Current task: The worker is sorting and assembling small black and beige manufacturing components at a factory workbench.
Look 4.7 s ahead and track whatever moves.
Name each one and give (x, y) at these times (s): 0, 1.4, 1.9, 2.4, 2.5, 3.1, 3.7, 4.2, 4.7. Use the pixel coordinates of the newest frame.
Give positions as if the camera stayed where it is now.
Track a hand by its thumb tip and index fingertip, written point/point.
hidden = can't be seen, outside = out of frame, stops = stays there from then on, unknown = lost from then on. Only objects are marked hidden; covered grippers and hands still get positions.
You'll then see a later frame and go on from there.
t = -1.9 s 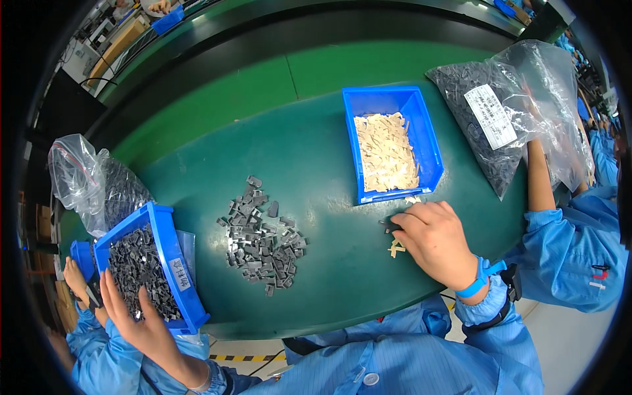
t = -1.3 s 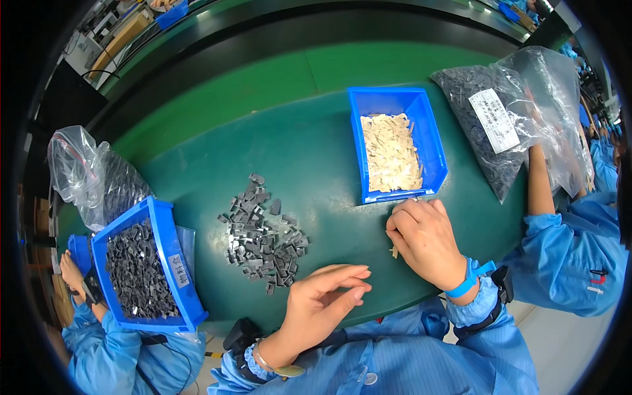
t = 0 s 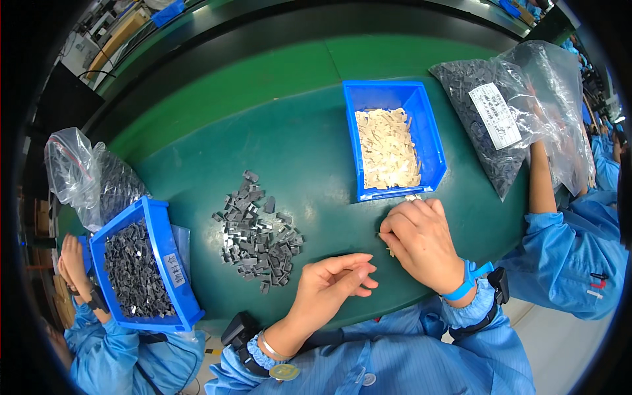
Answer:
small black adhesive pad: hidden (341, 267) (334, 280) (334, 274) (334, 273) (280, 273) (311, 291) (338, 293) (350, 267)
left hand: (363, 271)/(371, 256) (333, 276)/(343, 271) (327, 281)/(329, 270) (329, 281)/(329, 269) (330, 281)/(330, 269) (277, 279)/(281, 268) (310, 298)/(317, 306) (330, 302)/(336, 303) (277, 227)/(282, 212)
right hand: (387, 234)/(391, 232) (359, 269)/(352, 265) (346, 280)/(341, 274) (341, 279)/(334, 275) (340, 280)/(334, 274) (417, 199)/(419, 196) (382, 231)/(382, 226) (342, 295)/(345, 288) unknown

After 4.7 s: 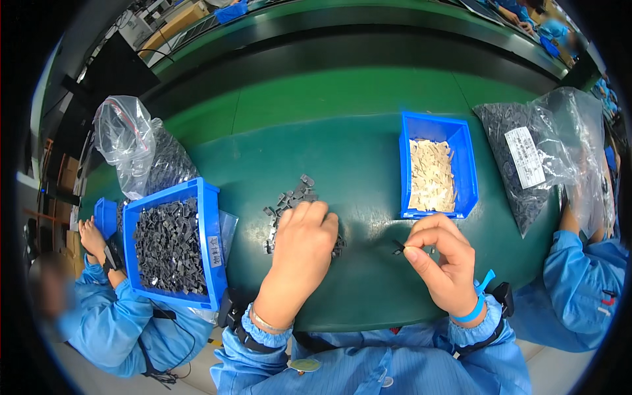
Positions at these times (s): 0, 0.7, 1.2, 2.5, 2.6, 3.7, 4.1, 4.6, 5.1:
small black adhesive pad: (387, 272) (410, 238) (374, 277) (370, 272) (370, 272) (369, 270) (366, 271) (368, 281) (363, 294)
small black plastic clip: hidden (360, 221) (365, 277) (362, 279) (362, 279) (366, 278) (364, 280) (365, 286) (363, 296)
left hand: (324, 230)/(331, 217) (354, 235)/(359, 197) (359, 287)/(365, 261) (363, 291)/(364, 266) (362, 291)/(364, 266) (363, 291)/(364, 269) (360, 283)/(360, 270) (359, 292)/(361, 275) (365, 303)/(365, 269)

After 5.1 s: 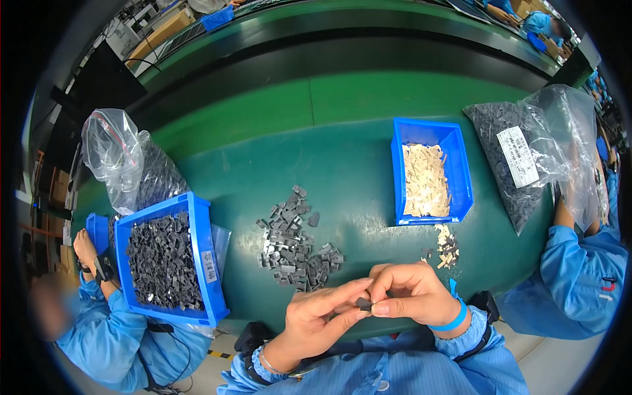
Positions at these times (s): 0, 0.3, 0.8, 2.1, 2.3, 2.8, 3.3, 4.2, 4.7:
left hand: (365, 312)/(363, 278) (366, 313)/(377, 282) (370, 291)/(382, 275) (330, 280)/(302, 237) (340, 268)/(311, 228) (357, 256)/(320, 208) (340, 265)/(305, 210) (308, 273)/(281, 233) (383, 271)/(380, 244)
right hand: (374, 310)/(377, 305) (365, 308)/(371, 307) (383, 282)/(388, 285) (378, 289)/(376, 280) (380, 289)/(379, 279) (392, 293)/(391, 287) (438, 270)/(439, 263) (424, 269)/(423, 266) (426, 248)/(428, 240)

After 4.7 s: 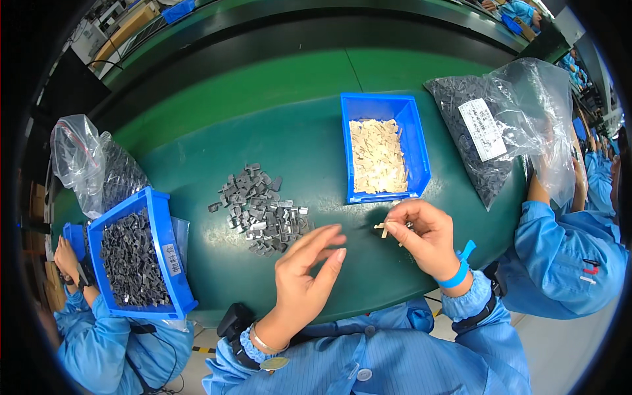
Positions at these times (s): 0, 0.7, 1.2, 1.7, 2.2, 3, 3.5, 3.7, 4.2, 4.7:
small black adhesive pad: (381, 227) (347, 257) (343, 267) (333, 258) (335, 263) (328, 261) (309, 254) (291, 253) (312, 276) (323, 285)
beige backing paper strip: hidden hidden hidden (338, 265) (338, 265) (329, 266) (340, 249) (400, 167) hidden hidden
left hand: (341, 254)/(336, 226) (346, 266)/(352, 258) (335, 274)/(344, 268) (328, 266)/(337, 263) (332, 272)/(334, 260) (325, 270)/(326, 257) (300, 260)/(308, 251) (290, 261)/(290, 250) (304, 290)/(311, 289) (317, 300)/(324, 303)
right hand: (386, 228)/(387, 220) (361, 264)/(360, 251) (362, 254)/(364, 253) (347, 266)/(339, 261) (345, 269)/(339, 264) (336, 267)/(327, 259) (356, 245)/(350, 241) (410, 167)/(410, 167) (341, 263)/(342, 257) (332, 288)/(334, 278)

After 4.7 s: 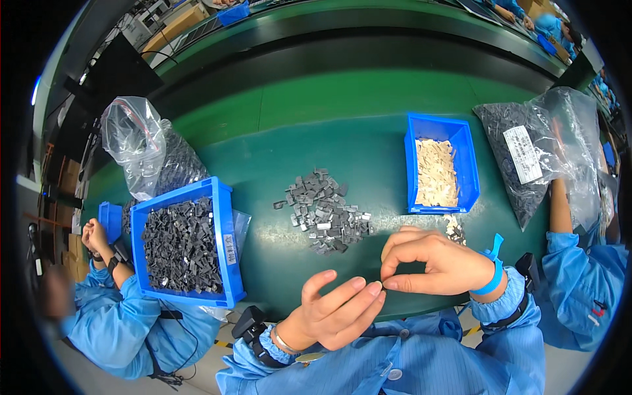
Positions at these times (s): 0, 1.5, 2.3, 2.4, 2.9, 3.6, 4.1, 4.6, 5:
small black adhesive pad: (381, 283) (407, 247) (444, 222) (448, 225) (415, 239) (367, 256) (382, 265) stops
small black plastic clip: hidden hidden (414, 249) (423, 248) (421, 260) (356, 267) (371, 277) stops
left hand: (371, 298)/(380, 300) (292, 211)/(291, 207) (403, 254)/(418, 228) (407, 256)/(423, 230) (406, 259)/(419, 244) (353, 279)/(357, 255) (370, 287)/(373, 264) stops
right hand: (391, 286)/(393, 278) (414, 251)/(419, 251) (428, 254)/(442, 226) (431, 254)/(446, 227) (408, 266)/(407, 262) (381, 262)/(383, 256) (387, 274)/(389, 271) (383, 277)/(386, 275) (379, 280)/(387, 276)

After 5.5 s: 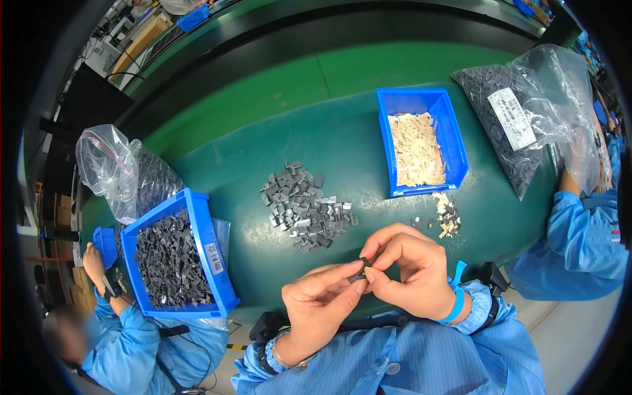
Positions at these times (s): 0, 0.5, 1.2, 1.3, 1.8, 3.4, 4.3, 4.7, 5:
black adhesive pad with beige backing: hidden hidden hidden hidden hidden (420, 221) (382, 268) (371, 290) (375, 280)
left hand: (361, 285)/(358, 261) (352, 278)/(354, 264) (354, 277)/(354, 255) (354, 279)/(355, 258) (352, 287)/(352, 268) (161, 278)/(146, 263) (368, 265)/(392, 266) (364, 285)/(374, 287) (366, 285)/(375, 281)
right hand: (366, 275)/(376, 271) (366, 273)/(371, 269) (369, 272)/(373, 266) (369, 272)/(373, 266) (371, 280)/(369, 268) (431, 229)/(430, 219) (392, 276)/(391, 265) (381, 292)/(377, 278) (381, 283)/(380, 272)

